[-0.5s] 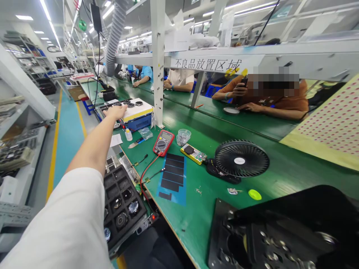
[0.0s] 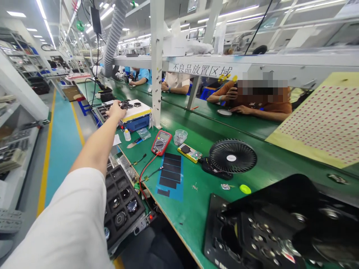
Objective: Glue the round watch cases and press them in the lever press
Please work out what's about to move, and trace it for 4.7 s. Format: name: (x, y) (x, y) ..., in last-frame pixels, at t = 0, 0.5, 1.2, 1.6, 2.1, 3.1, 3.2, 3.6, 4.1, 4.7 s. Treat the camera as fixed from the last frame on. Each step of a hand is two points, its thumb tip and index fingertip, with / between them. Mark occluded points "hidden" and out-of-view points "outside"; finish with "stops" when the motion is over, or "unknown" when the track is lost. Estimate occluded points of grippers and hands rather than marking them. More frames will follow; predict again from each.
round black watch case: hidden (166, 188) outside outside outside outside outside outside outside outside
left hand: (130, 104)/(128, 101) (155, 186)/(161, 194) outside outside outside outside outside outside outside outside

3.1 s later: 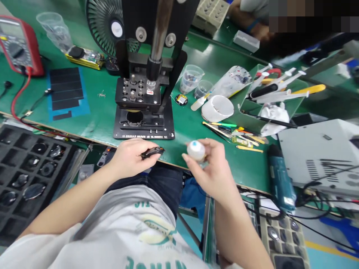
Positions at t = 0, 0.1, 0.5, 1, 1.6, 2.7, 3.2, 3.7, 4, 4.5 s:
glue bottle with blue needle tip: (196, 151) (195, 160) (197, 170) (198, 173) (186, 173) (201, 119) (198, 118) stops
small flat white stick: (203, 147) (203, 147) (203, 147) (203, 147) (203, 147) (203, 147) (204, 147) (200, 154) (176, 151) (173, 148)
right hand: (186, 154)/(197, 140) (183, 167)/(195, 153) (191, 177)/(198, 163) (191, 178)/(200, 165) (177, 178)/(185, 166) (187, 122)/(195, 114) (204, 153)/(200, 151) (199, 155)/(196, 155) (175, 151)/(175, 147) (171, 148)/(171, 145)

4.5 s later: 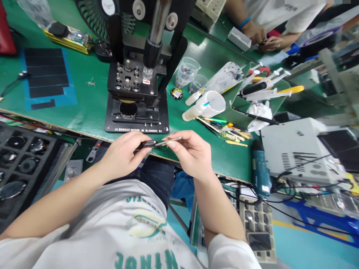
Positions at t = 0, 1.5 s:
round black watch case: (146, 145) (133, 112)
left hand: (149, 146)/(150, 143) (131, 128)/(132, 102)
right hand: (167, 141)/(166, 138) (143, 107)/(142, 108)

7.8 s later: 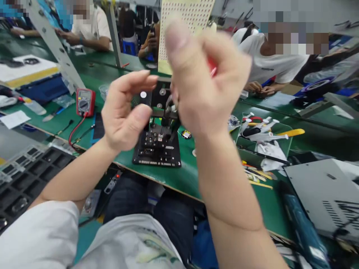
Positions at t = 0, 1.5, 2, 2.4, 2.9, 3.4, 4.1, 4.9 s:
glue bottle with blue needle tip: hidden (195, 153) (200, 151) (197, 196) (189, 200) (186, 197) (203, 205) (194, 201)
left hand: (133, 114)/(134, 91) (166, 187)/(165, 174) (166, 181)/(165, 180) (165, 181)/(166, 180) (165, 181)/(166, 179) (164, 182)/(166, 179) (163, 181)/(164, 177) (162, 180)/(164, 177)
right hand: (169, 43)/(185, 84) (166, 188)/(166, 183) (191, 155)/(201, 153) (192, 209)/(203, 191) (186, 207)/(192, 195) (183, 202)/(189, 192) (202, 211)/(207, 198) (189, 204)/(195, 195)

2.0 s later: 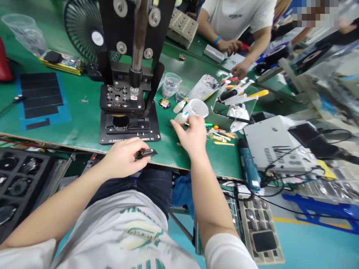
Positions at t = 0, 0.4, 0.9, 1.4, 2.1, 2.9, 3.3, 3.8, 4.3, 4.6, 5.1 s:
glue bottle with blue needle tip: (182, 118) (181, 166) (172, 171) (169, 169) (187, 173) (178, 171) (199, 127) (177, 119) stops
small flat white stick: (179, 144) (179, 144) (179, 144) (179, 144) (179, 144) (179, 144) (179, 144) (181, 148) (174, 161) (174, 156) (171, 155)
left hand: (147, 154)/(146, 154) (145, 155)/(146, 154) (145, 155)/(146, 152) (144, 156)/(147, 153) (142, 156)/(144, 151) (142, 155)/(143, 151) (149, 155)/(151, 151) (151, 155)/(153, 149) stops
right hand: (172, 123)/(182, 120) (175, 178)/(185, 158) (169, 178)/(175, 164) (166, 173)/(171, 162) (184, 178)/(189, 164) (172, 174)/(178, 164) (178, 129)/(189, 121) (186, 150)/(184, 147) (168, 167)/(169, 151) (168, 155)/(166, 153) (164, 156)/(163, 152)

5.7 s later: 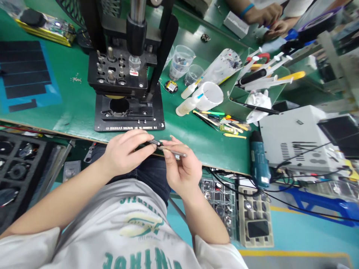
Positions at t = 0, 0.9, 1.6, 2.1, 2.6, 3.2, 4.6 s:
round black watch case: (153, 143) (152, 146) (151, 145) (150, 147) (161, 159) (158, 166) (70, 158)
small flat white stick: (174, 152) (194, 130) (194, 130) (194, 130) (194, 130) (194, 130) hidden
left hand: (147, 147)/(154, 149) (150, 147)/(150, 142) (145, 146)/(144, 149) (149, 152)/(145, 151) (158, 172)/(160, 140) (156, 172)/(156, 155) (70, 165)/(70, 154)
right hand: (165, 152)/(164, 150) (159, 151)/(153, 147) (158, 148)/(152, 140) (158, 149)/(152, 137) (174, 164)/(160, 130) (166, 179)/(157, 138) (62, 154)/(76, 149)

